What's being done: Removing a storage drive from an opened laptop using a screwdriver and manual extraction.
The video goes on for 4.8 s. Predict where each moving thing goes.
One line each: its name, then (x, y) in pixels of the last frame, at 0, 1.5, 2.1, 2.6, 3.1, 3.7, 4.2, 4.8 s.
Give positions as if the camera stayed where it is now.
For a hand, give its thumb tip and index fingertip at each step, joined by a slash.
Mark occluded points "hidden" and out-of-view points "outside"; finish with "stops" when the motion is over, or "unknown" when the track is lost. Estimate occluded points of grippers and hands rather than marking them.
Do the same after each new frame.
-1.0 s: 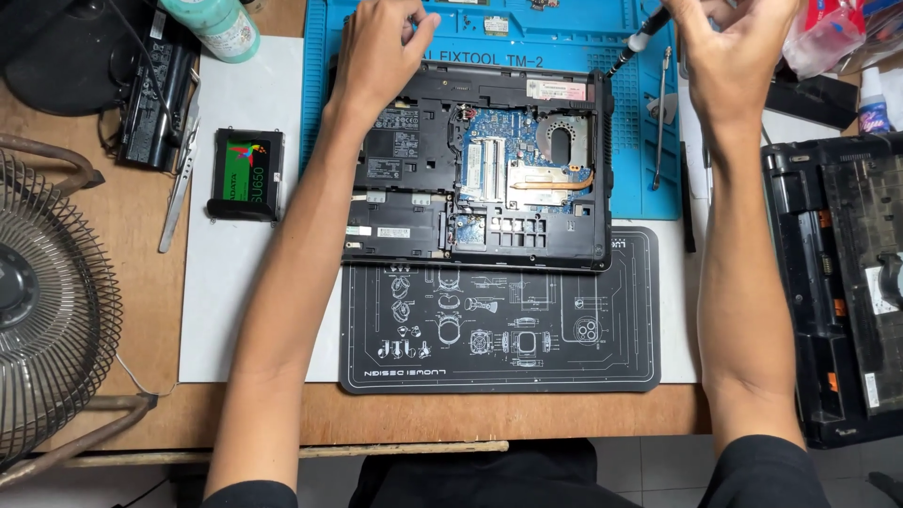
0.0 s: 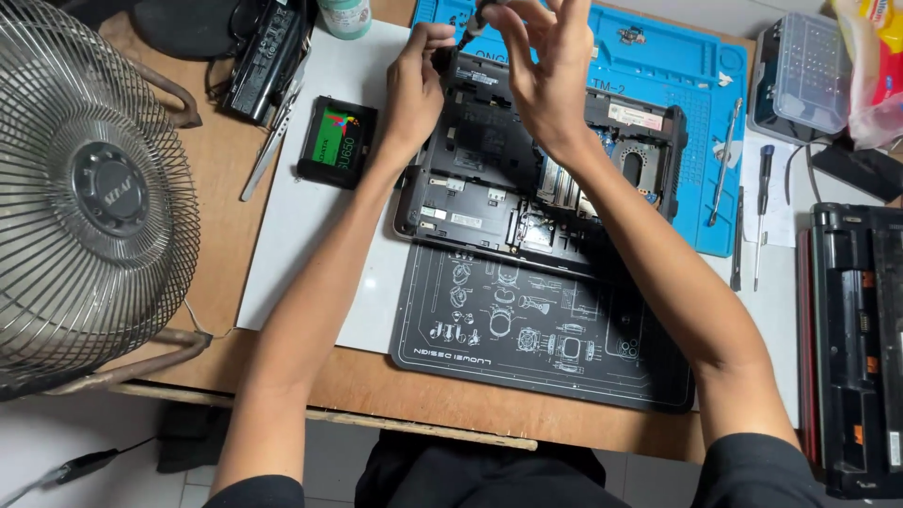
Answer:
black and silver screwdriver: (480, 18) (592, 22) (758, 58) (764, 146) (739, 175) (723, 181) (745, 200) (745, 200)
left hand: (421, 68)/(451, 31) (431, 57)/(454, 46) (441, 54)/(460, 47) stops
right hand: (493, 10)/outside (567, 40)/outside (732, 71)/(758, 69) (740, 128)/(745, 89) (713, 158)/(717, 126) (699, 161)/(702, 137) (672, 142)/(687, 118) (644, 162)/(646, 143)

